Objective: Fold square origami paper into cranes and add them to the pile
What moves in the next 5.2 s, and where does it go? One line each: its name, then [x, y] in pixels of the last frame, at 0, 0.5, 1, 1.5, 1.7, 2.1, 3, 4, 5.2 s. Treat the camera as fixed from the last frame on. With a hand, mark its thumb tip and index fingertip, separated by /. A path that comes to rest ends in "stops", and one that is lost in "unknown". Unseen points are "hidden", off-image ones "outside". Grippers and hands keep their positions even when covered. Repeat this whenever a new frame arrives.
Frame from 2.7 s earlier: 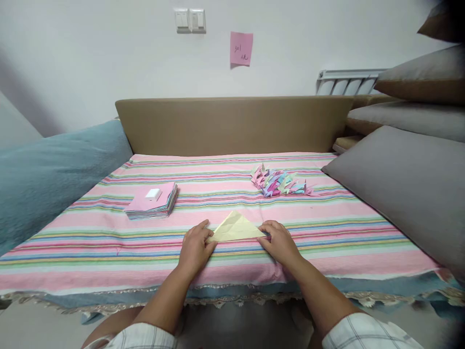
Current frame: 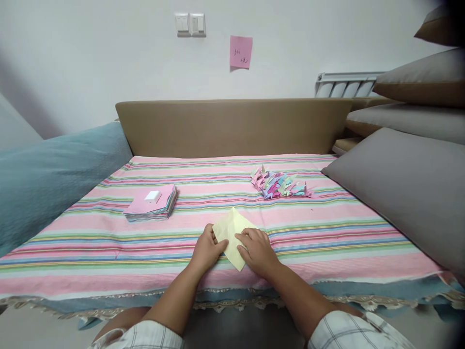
yellow origami paper: [234, 236] [235, 237] [237, 236] [239, 245] [239, 246] [237, 246] [238, 247] [239, 247] [239, 251]
left hand: [227, 241]/[221, 232] [227, 248]/[226, 239] [226, 248]/[227, 240] [223, 255]/[233, 248] [225, 254]/[234, 251] [232, 260]/[230, 250] [229, 252]/[225, 247] [229, 252]/[232, 234] [229, 253]/[238, 238]
right hand: [239, 247]/[235, 236] [239, 246]/[235, 236] [237, 252]/[235, 237] [244, 244]/[240, 239] [243, 245]/[239, 241] [240, 251]/[234, 243] [248, 245]/[243, 232] [245, 243]/[240, 235] [256, 253]/[247, 255]

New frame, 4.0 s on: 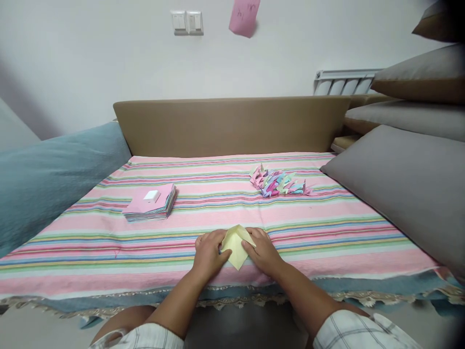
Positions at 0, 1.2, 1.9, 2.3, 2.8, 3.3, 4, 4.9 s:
left hand: [228, 250]/[231, 233] [228, 251]/[236, 236] [226, 255]/[238, 239] [224, 256]/[237, 240] [229, 247]/[231, 236] [232, 251]/[240, 243] [215, 242]/[224, 234] [230, 254]/[240, 247]
right hand: [244, 241]/[239, 233] [254, 251]/[245, 253] [250, 244]/[242, 244] [247, 250]/[242, 245] [245, 247]/[240, 242] [245, 246]/[234, 236] [245, 246]/[236, 228] [242, 241]/[237, 238]

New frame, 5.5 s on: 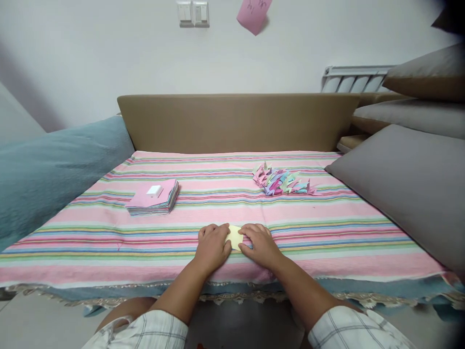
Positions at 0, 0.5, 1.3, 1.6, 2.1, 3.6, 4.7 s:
left hand: [228, 241]/[232, 229] [228, 242]/[232, 229] [220, 239]/[220, 230] [222, 236]/[223, 237] [223, 244]/[228, 236] [228, 241]/[232, 242] [236, 262]/[235, 235]

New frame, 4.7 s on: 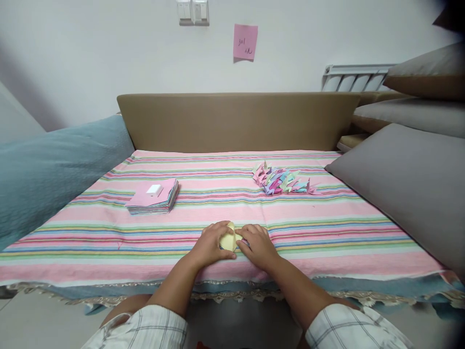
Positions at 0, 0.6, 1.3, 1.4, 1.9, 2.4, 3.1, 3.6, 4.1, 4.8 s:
yellow origami paper: [230, 238] [230, 236] [231, 235] [231, 235] [230, 237] [230, 235] [233, 236] [240, 233] [241, 232] [237, 234]
left hand: [236, 261]/[235, 234] [234, 255]/[236, 247] [235, 242]/[234, 245] [236, 243]/[234, 243] [239, 258]/[236, 239] [236, 251]/[233, 237] [236, 243]/[236, 232] [240, 242]/[241, 236] [240, 244]/[237, 241] [237, 245]/[232, 243]
right hand: [238, 242]/[234, 232] [238, 242]/[235, 234] [238, 242]/[234, 231] [238, 241]/[234, 232] [238, 241]/[234, 232] [239, 241]/[235, 234] [241, 240]/[239, 239] [254, 238]/[243, 223] [246, 243]/[241, 238] [245, 237]/[244, 241]

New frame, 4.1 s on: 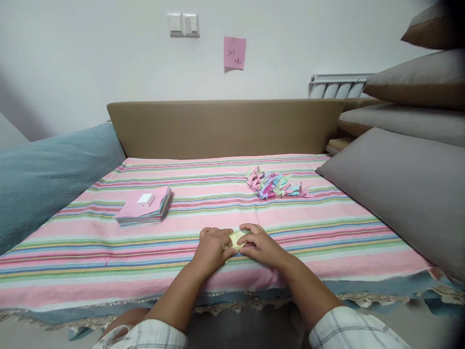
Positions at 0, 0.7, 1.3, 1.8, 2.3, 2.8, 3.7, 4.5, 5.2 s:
yellow origami paper: [236, 239] [232, 242] [229, 244] [228, 244] [228, 246] [225, 247] [226, 247] [224, 247] [233, 240]
left hand: [236, 252]/[232, 250] [232, 253]/[228, 252] [226, 247]/[220, 251] [226, 251]/[220, 253] [222, 248]/[217, 250] [216, 248]/[211, 250] [222, 240]/[221, 240] [215, 241]/[220, 242] [228, 248]/[232, 248]
right hand: [241, 252]/[237, 245] [240, 245]/[239, 248] [235, 245]/[238, 248] [235, 249]/[238, 250] [236, 250]/[238, 250] [236, 250]/[238, 250] [235, 250]/[228, 238] [234, 249]/[229, 240] [235, 250]/[234, 244]

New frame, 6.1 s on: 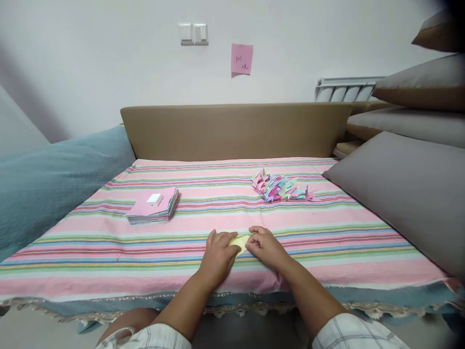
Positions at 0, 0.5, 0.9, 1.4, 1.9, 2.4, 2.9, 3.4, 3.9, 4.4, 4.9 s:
left hand: [237, 252]/[242, 252] [236, 253]/[244, 253] [237, 253]/[245, 253] [237, 253]/[245, 253] [237, 253]/[245, 253] [237, 252]/[244, 252] [235, 250]/[240, 241] [235, 251]/[239, 243] [235, 249]/[239, 243] [237, 248]/[246, 241] [237, 250]/[243, 244]
right hand: [248, 245]/[246, 246] [252, 242]/[252, 244] [251, 244]/[252, 237] [250, 244]/[256, 246] [254, 242]/[254, 244] [248, 240]/[248, 238] [251, 241]/[243, 241] [253, 243]/[247, 243] [255, 243]/[250, 245] [256, 243]/[251, 244] [259, 243]/[254, 246]

